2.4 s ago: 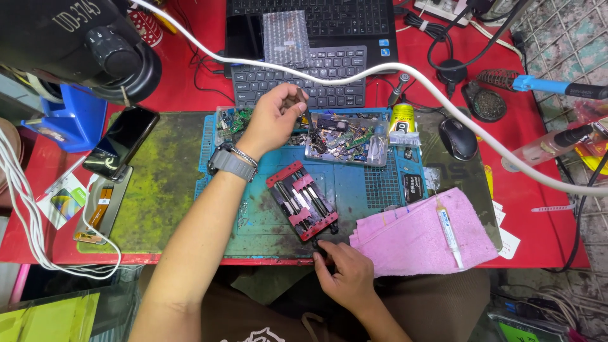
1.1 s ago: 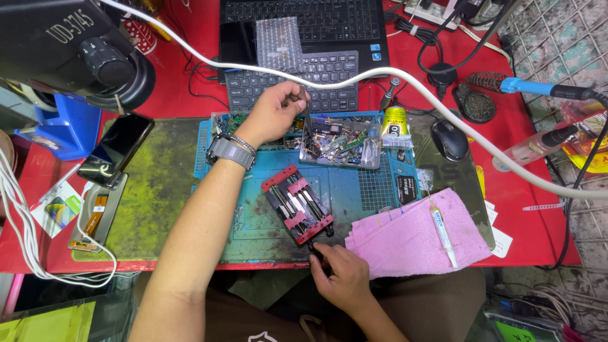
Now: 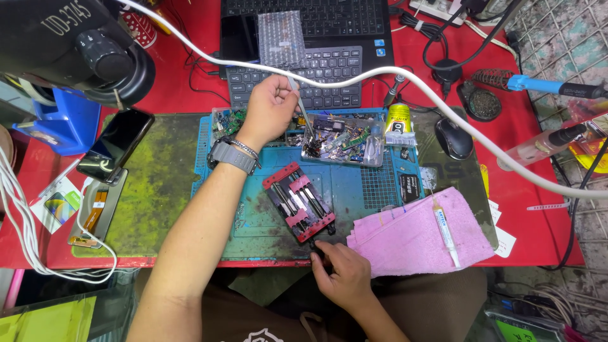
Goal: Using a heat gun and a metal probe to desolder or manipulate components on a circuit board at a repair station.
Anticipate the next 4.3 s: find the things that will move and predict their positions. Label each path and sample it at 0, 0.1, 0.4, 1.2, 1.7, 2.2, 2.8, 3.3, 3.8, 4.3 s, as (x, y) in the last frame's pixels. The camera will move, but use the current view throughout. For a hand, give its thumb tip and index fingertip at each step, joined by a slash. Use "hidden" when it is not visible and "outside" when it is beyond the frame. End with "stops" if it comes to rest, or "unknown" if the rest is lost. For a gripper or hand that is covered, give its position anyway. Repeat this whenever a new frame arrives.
metal tweezers: (302, 107) (302, 108) (301, 110) (271, 190) (285, 190) (262, 189) (248, 229) (252, 228) (252, 230) (251, 243)
small dark circuit board: (313, 148) (313, 149) (315, 148) (287, 228) (300, 227) stops
left hand: (297, 92)/(298, 91) (297, 93)/(297, 93) (298, 99)/(296, 103) (267, 175)/(268, 172) (282, 178)/(283, 173) (255, 183)/(255, 178) (229, 227)/(226, 226) (236, 223)/(233, 223) (237, 226)/(233, 227) (236, 244)/(234, 245)
right hand: (314, 254)/(316, 244) (315, 254)/(316, 244) (314, 253)/(316, 244) (314, 252)/(318, 242) (313, 253)/(317, 241) (315, 251)/(317, 240) (314, 251)/(317, 241) (313, 250)/(316, 240) (313, 249)/(316, 239) (316, 245)/(325, 230)

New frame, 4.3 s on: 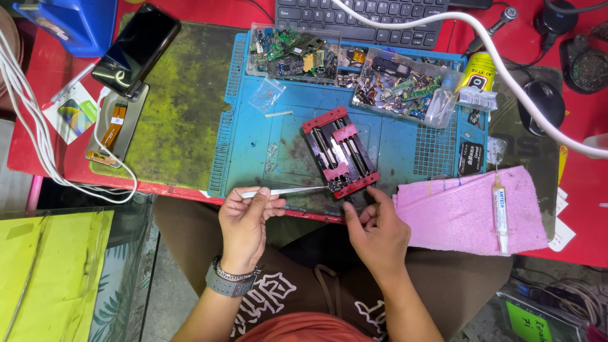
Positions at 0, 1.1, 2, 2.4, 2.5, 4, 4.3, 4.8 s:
right hand: (353, 206)/(367, 192) (344, 220)/(345, 206) (344, 220)/(347, 204) (343, 219)/(344, 208) (344, 219)/(344, 207) (343, 216)/(344, 208) (345, 216)/(349, 205) (348, 208)/(353, 201)

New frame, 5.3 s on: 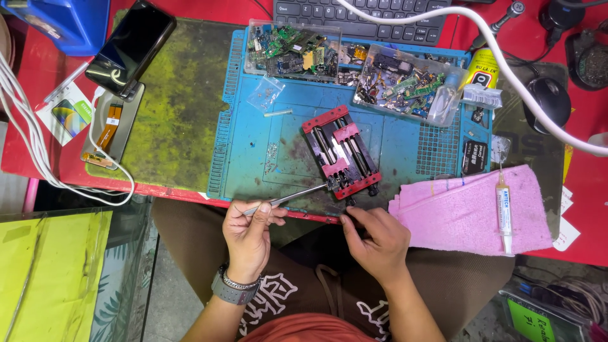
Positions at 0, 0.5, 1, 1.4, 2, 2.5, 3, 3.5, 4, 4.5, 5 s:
right hand: (343, 214)/(345, 211) (353, 209)/(360, 201) (352, 208)/(371, 192) (348, 208)/(365, 195) (346, 212)/(347, 205) (347, 210)/(350, 201) (347, 207)/(351, 205) (349, 208)/(348, 206) (353, 206)/(364, 196) (354, 204)/(358, 200) (348, 205)/(354, 203)

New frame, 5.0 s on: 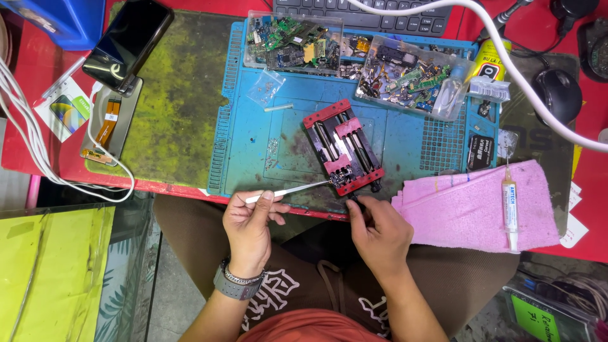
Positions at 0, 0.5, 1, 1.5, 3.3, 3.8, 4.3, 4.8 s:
metal tweezers: (285, 191) (286, 191) (286, 191) (286, 191) (261, 156) (261, 155) (263, 167) (267, 170)
left hand: (269, 191)/(266, 193) (269, 191)/(266, 193) (269, 191)/(266, 193) (269, 191)/(266, 194) (240, 157)/(237, 154) (234, 155)/(243, 151) (242, 160)/(255, 157) (264, 173)/(269, 171)
right hand: (350, 202)/(357, 200) (349, 200)/(356, 201) (348, 198)/(356, 199) (347, 199)/(357, 198) outside unknown

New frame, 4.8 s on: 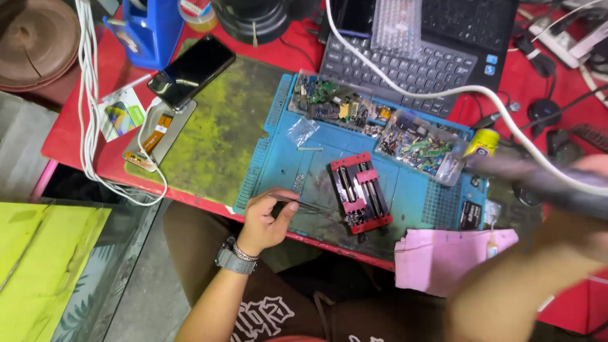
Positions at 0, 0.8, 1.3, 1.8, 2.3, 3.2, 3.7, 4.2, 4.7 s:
metal tweezers: (296, 201) (311, 214) (314, 217) (319, 219) stops
black heat gun: (546, 181) (463, 189) (458, 183) (457, 180) (455, 179) (450, 184) stops
left hand: (295, 204)/(297, 203) (307, 216)/(310, 211) (317, 220)/(316, 215) (322, 222)/(323, 217) stops
right hand: (535, 140)/(521, 134) (422, 193)/(415, 189) (419, 185)/(415, 184) (416, 187)/(413, 186) (412, 186)/(410, 185) (410, 188)/(408, 185) stops

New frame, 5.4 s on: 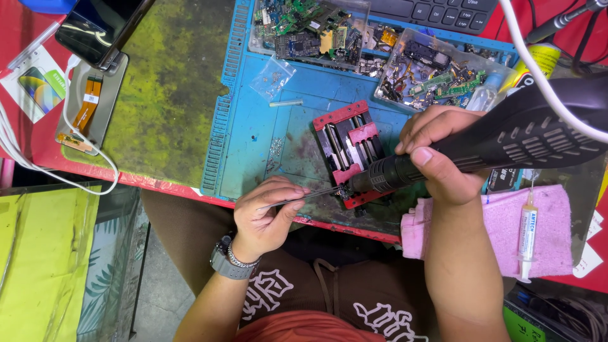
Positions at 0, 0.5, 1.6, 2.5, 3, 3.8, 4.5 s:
black heat gun: (480, 145) (483, 145) (484, 144) (483, 145) (482, 143) (483, 144) (493, 143)
right hand: (415, 153)/(412, 149) (417, 152)/(414, 148) (417, 152)/(414, 148) (418, 152)/(415, 148) (417, 152)/(416, 148) (417, 153)/(414, 149) (433, 149)/(426, 143)

